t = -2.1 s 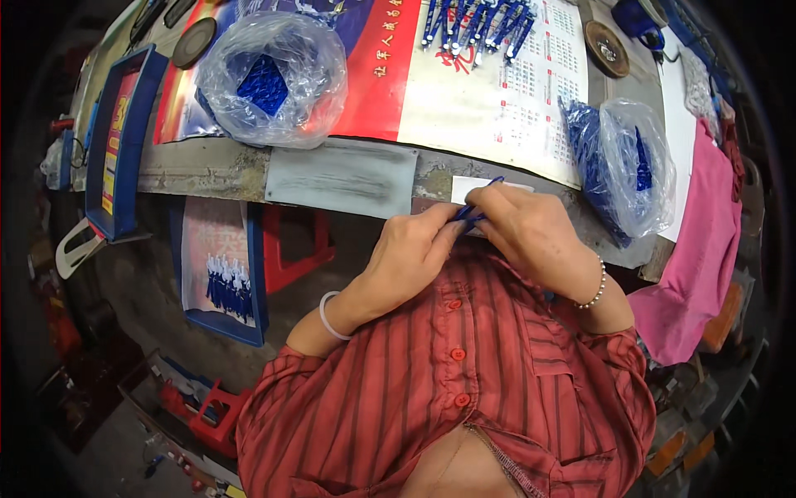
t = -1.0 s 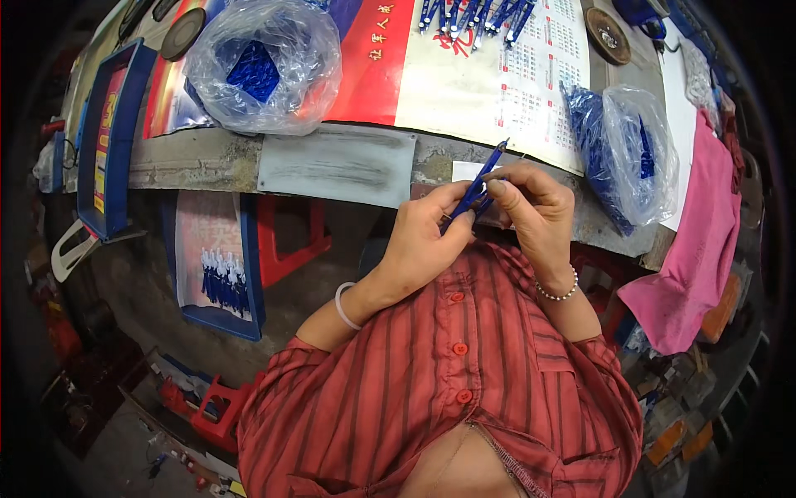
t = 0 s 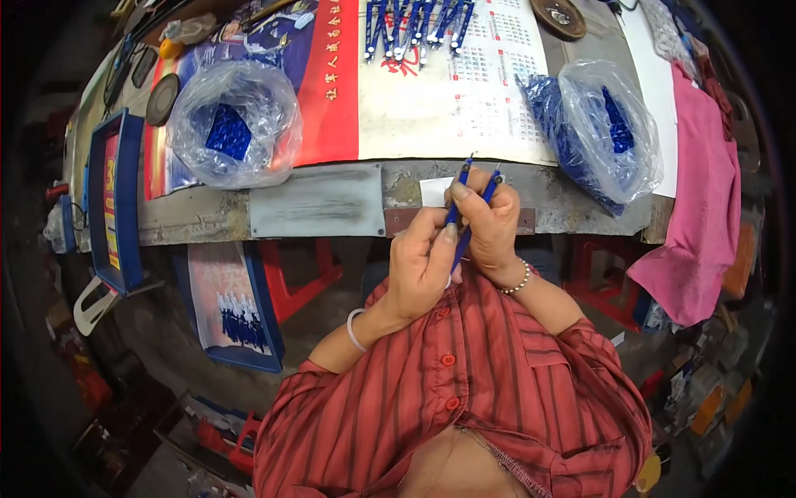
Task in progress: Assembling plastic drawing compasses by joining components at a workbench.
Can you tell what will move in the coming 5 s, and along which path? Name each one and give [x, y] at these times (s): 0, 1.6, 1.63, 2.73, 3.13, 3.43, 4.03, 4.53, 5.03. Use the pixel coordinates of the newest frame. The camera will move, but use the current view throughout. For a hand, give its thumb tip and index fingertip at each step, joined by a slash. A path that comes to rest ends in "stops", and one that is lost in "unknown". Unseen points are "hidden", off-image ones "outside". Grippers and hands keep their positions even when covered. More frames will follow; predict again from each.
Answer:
blue drawing compass with white head: [465, 217] [444, 226] [445, 226] [425, 189] [446, 175] [462, 165] [457, 136] [439, 148] [460, 135]
left hand: [449, 229]/[458, 225] [430, 226]/[441, 238] [430, 227]/[442, 239] [442, 220]/[429, 194] [426, 227]/[421, 220] [415, 180]/[401, 114] [448, 176]/[443, 186] [439, 179]/[443, 180] [452, 171]/[449, 175]
right hand: [457, 189]/[461, 209] [459, 197]/[457, 198] [461, 192]/[460, 193] [428, 205]/[439, 199] [449, 242]/[458, 231] [502, 198]/[500, 179] [454, 146]/[452, 136] [428, 136]/[435, 145] [456, 117]/[455, 129]

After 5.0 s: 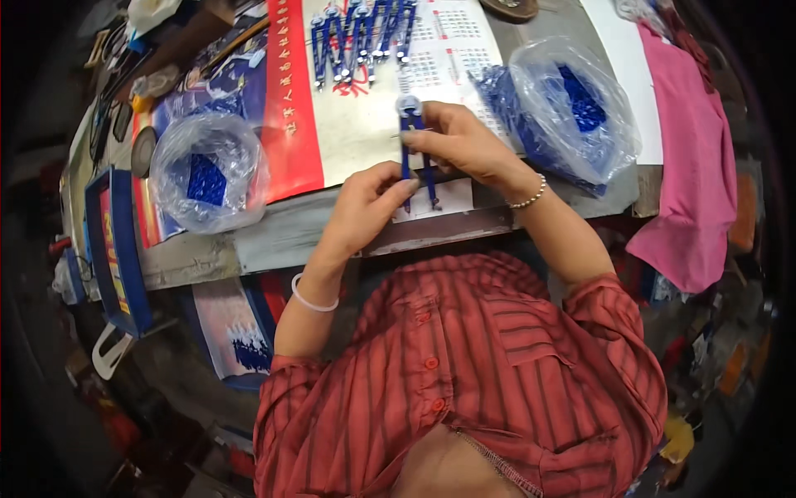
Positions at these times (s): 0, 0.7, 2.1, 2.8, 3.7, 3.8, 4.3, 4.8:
blue drawing compass with white head: [414, 147] [417, 153] [415, 155] [414, 153] [438, 216] [440, 223] [432, 242] [384, 238]
left hand: [413, 184]/[412, 188] [414, 188]/[411, 186] [413, 189]/[407, 185] [412, 189]/[407, 186] [430, 259]/[428, 264] [433, 269]/[430, 273] [430, 284]/[433, 283] [377, 256]/[390, 266]
right hand: [403, 132]/[408, 142] [402, 141]/[404, 137] [397, 139]/[402, 140] [397, 140]/[401, 140] [441, 236]/[435, 227] [444, 246]/[437, 237] [438, 253]/[430, 254] [401, 273]/[397, 276]

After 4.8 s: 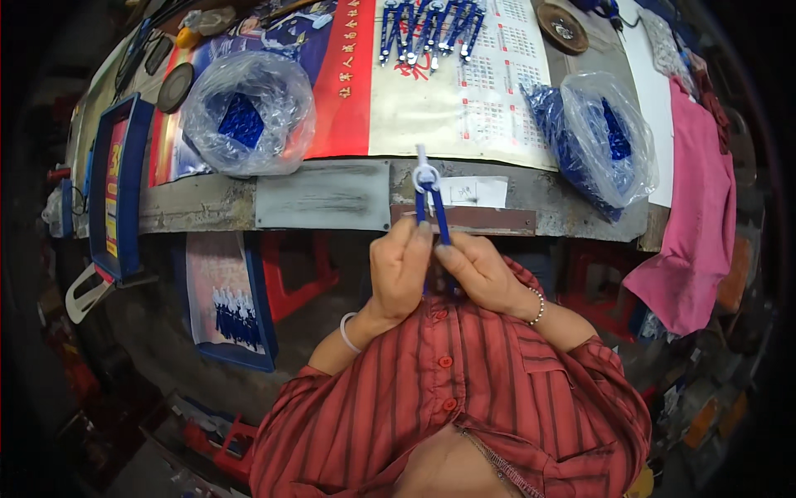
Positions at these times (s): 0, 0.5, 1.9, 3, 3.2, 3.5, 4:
blue drawing compass with white head: [430, 212] [448, 203] [500, 205] [378, 225] [276, 263] [217, 325] [225, 320]
left hand: [422, 227]/[429, 241] [437, 219]/[431, 241] [494, 231]/[480, 234] [372, 250]/[371, 253] [277, 283]/[273, 284] [232, 335]/[232, 342] [244, 329]/[241, 332]
right hand: [442, 248]/[432, 254] [453, 263]/[446, 267] [500, 242]/[485, 241] [411, 254]/[410, 257] [404, 256]/[404, 254] [371, 274]/[375, 266] [376, 284]/[377, 272]

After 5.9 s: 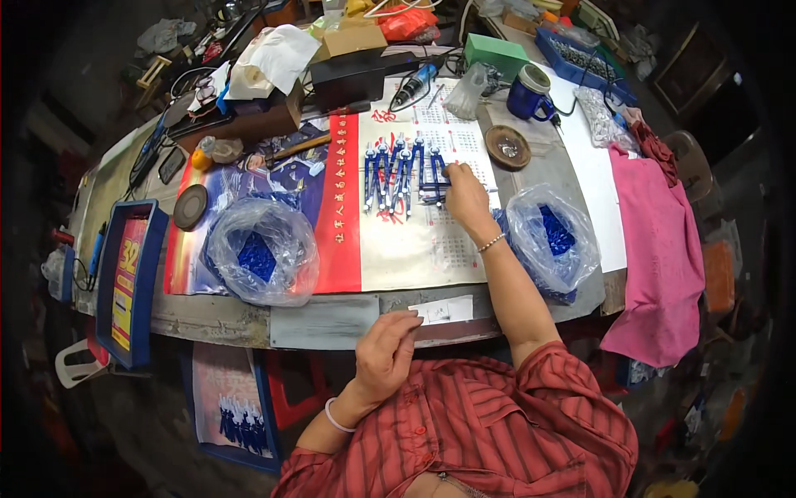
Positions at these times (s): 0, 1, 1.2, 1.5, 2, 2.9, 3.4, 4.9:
blue drawing compass with white head: [435, 186] [434, 242] [417, 319] [423, 329] [435, 341] [430, 327] [423, 334] [429, 323]
small blue plastic leg strip: hidden hidden hidden hidden hidden hidden [491, 270] [460, 305]
left hand: [412, 332]/[418, 319] [420, 318]/[411, 291] [438, 321]/[443, 305] [427, 319]/[446, 322] [444, 335]/[452, 324] [439, 332]/[447, 315] [434, 340]/[434, 311] [442, 342]/[438, 312]
right hand: [455, 185]/[452, 174] [457, 280]/[448, 242] [435, 346]/[420, 307] [541, 275]/[541, 248] [561, 242]/[565, 236] [571, 223]/[569, 222] [485, 290]/[485, 275] [459, 301]/[457, 292]

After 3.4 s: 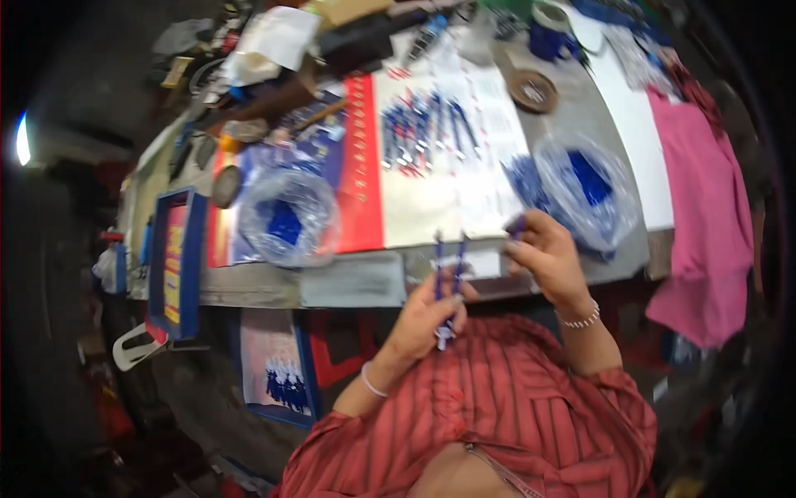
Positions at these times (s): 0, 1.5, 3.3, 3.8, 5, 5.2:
blue drawing compass with white head: [448, 291] [452, 281] [457, 280] [455, 279] [400, 316] [398, 313]
small blue plastic leg strip: [515, 225] [483, 262] hidden hidden hidden hidden
left hand: [457, 299]/[461, 268] [464, 301]/[463, 269] [471, 304]/[466, 277] [462, 297]/[467, 284] [393, 311]/[404, 318] [391, 310]/[401, 316]
right hand: [509, 247]/[509, 230] [482, 258]/[481, 248] [473, 275]/[474, 270] [466, 274]/[465, 261] [295, 223]/[296, 219] [290, 217]/[295, 211]

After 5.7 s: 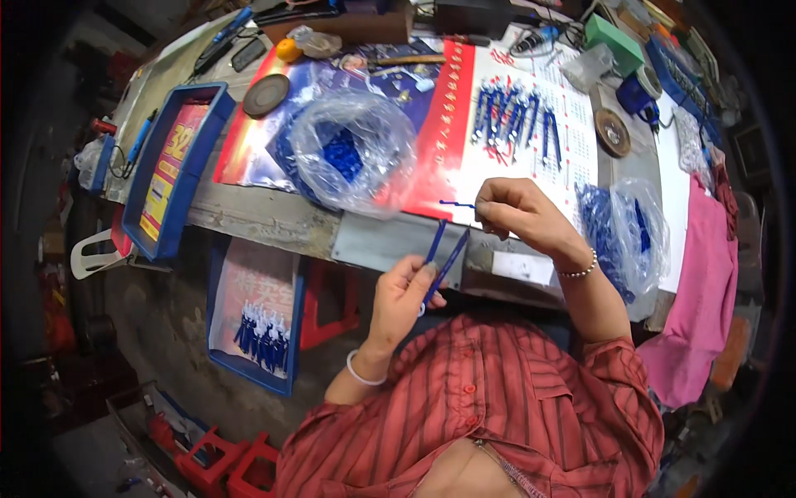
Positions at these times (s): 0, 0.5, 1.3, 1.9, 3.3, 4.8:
blue drawing compass with white head: [438, 264] [493, 269] [503, 270] [515, 273] [510, 283] [501, 284]
left hand: [429, 268]/[436, 274] [480, 283]/[484, 271] [489, 284]/[495, 275] [501, 286]/[506, 292] [497, 285]/[501, 296] [503, 288]/[504, 283]
right hand: [479, 207]/[482, 220] [527, 280]/[529, 276] [520, 270]/[526, 250] [512, 255]/[508, 268] [527, 243]/[519, 254] [646, 227]/[645, 220]

